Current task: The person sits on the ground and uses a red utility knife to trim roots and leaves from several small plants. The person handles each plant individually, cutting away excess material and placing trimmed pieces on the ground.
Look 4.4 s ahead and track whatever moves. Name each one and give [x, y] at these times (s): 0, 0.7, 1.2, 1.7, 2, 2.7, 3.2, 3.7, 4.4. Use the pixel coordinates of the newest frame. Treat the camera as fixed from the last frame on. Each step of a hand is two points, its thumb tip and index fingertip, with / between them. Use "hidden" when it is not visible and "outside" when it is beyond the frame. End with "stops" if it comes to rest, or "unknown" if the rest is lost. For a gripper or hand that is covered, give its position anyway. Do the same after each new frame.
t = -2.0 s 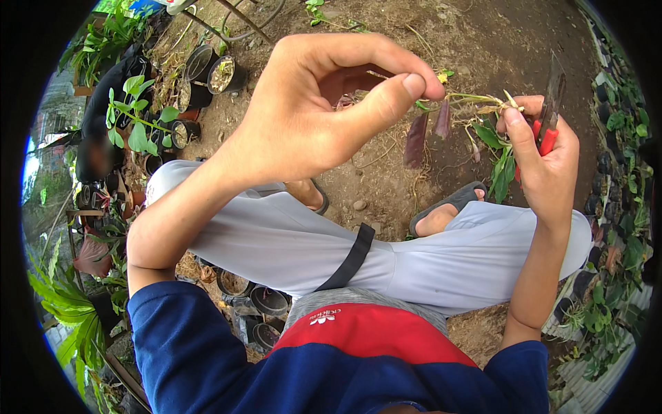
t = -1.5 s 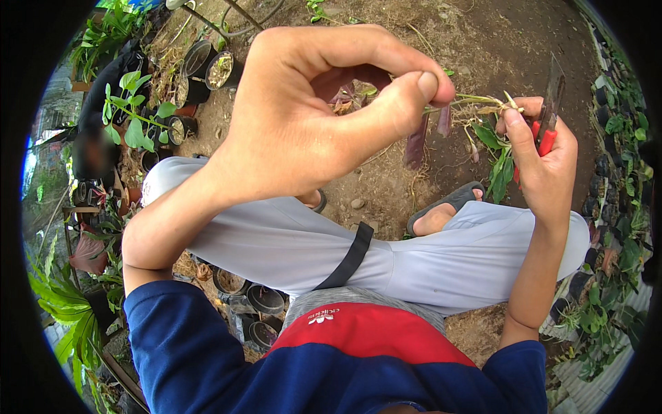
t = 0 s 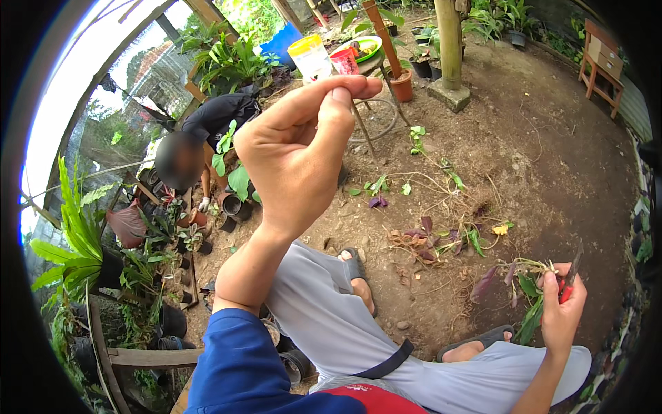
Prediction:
red utility knife: [568, 283] [568, 281] [564, 283] [564, 283] [564, 284] [566, 287] [566, 278] [577, 282] [535, 308]
small purple-leaved cutting: [513, 274] [511, 273] [509, 274] [509, 274] [510, 276] [514, 271] [517, 259] [544, 284] [544, 284]
left hand: [340, 91]/[357, 76] [368, 89]/[376, 80] [372, 88]/[383, 81] [386, 86]/[388, 87] [376, 75]/[393, 82] [394, 75]/[399, 103] [364, 87]/[390, 100] [400, 128]/[414, 136] [400, 203]/[408, 201]
right hand: [550, 272]/[548, 274] [549, 271]/[549, 273] [545, 273]/[545, 273] [545, 273]/[545, 273] [546, 273]/[544, 274] [551, 273]/[549, 273] [553, 266]/[552, 267] [569, 281]/[573, 282] [532, 312]/[535, 305]

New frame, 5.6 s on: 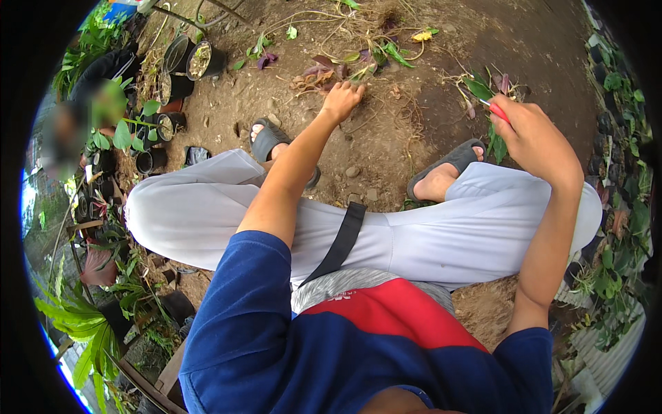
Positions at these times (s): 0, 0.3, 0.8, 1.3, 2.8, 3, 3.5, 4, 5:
red utility knife: [498, 111] [496, 106] [520, 46] [530, 49] [534, 65] [537, 66] [587, 76] [538, 71] [551, 93]
patterned green and purple plant with long root: [346, 70] [374, 61] [440, 37] [420, 41] [511, 32] [512, 32] outside [519, 30] [533, 50]
left hand: [350, 98]/[361, 86] [376, 64]/[372, 48] [441, 17]/outside outside [517, 46]/[505, 51] [516, 45]/[506, 54] [504, 8]/[495, 28] [520, 43]/[504, 48] [532, 61]/[522, 70]
right hand: [495, 114]/[502, 119] [494, 105]/[502, 110] [485, 28]/[491, 13] [497, 27]/[497, 23] [516, 45]/[528, 44] [518, 46]/[529, 38] [575, 50]/[573, 73] [506, 41]/[528, 54] [520, 57]/[541, 75]

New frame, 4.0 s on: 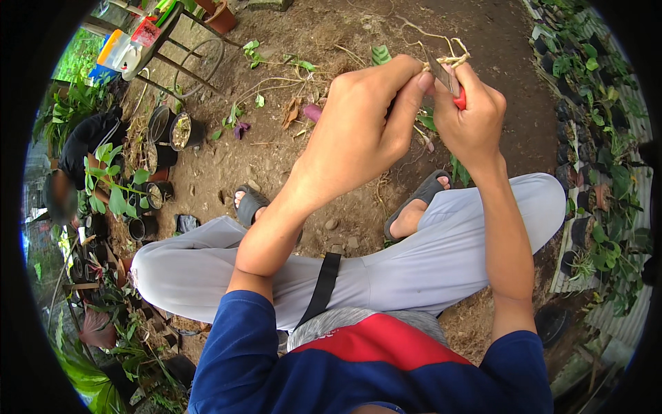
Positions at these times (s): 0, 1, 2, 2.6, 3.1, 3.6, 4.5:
red utility knife: [458, 95] [470, 111] [489, 141] [469, 163] [467, 180] [460, 132] [363, 171]
patterned green and purple plant with long root: [427, 68] [439, 83] [432, 82] [444, 86] [386, 66] [421, 89] [327, 71]
left hand: [424, 83]/[413, 92] [433, 96]/[430, 105] [426, 87]/[422, 124] [434, 104]/[421, 104] [383, 76]/[373, 77] [410, 86]/[404, 83] [318, 17]/[321, 20]
right hand: [426, 80]/[447, 84] [438, 90]/[458, 99] [474, 112]/[481, 151] [455, 111]/[460, 151] [449, 119]/[466, 154] [436, 84]/[429, 95] [368, 180]/[368, 170]

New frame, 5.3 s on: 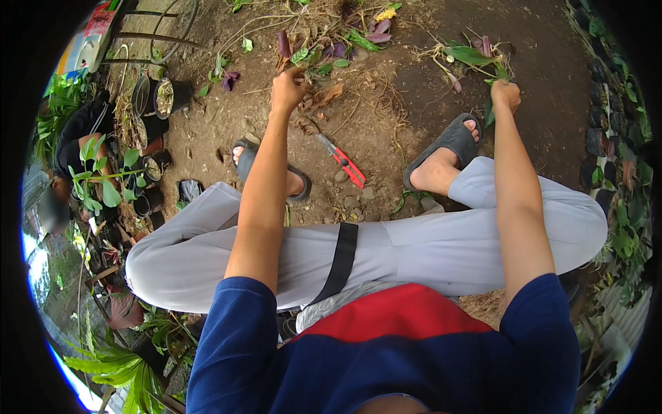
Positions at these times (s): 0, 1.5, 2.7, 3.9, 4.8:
patterned green and purple plant with long root: [296, 55] [345, 44] stops
plant with long green leaves: [484, 65] [285, 3] [285, 3] [276, 5] [263, 14]
left hand: [300, 79]/[299, 69] [279, 17]/[251, 13] [343, 57]/[341, 57] [291, 25]/[285, 27] outside
right hand: [499, 81]/[503, 87] [485, 84]/[482, 89] [404, 58]/[408, 61] [431, 33]/[427, 35] [343, 166]/[362, 159]

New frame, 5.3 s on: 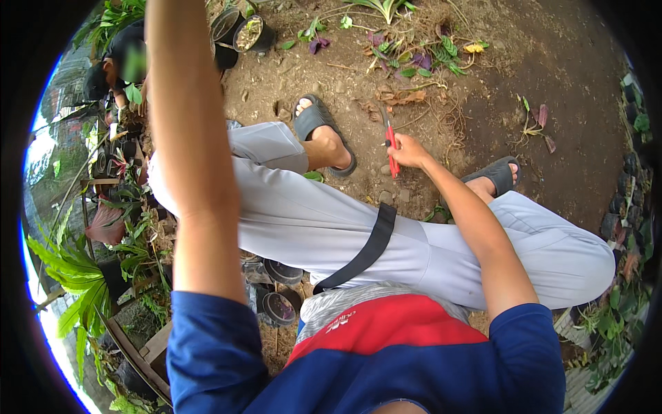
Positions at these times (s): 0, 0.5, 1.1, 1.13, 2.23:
red utility knife: [392, 150] [406, 94] [407, 96] [409, 93] [420, 6]
right hand: [388, 149]/[391, 144] [406, 79]/[399, 84] [402, 85]/[399, 81] [403, 82]/[401, 77] [544, 158]/[538, 137]

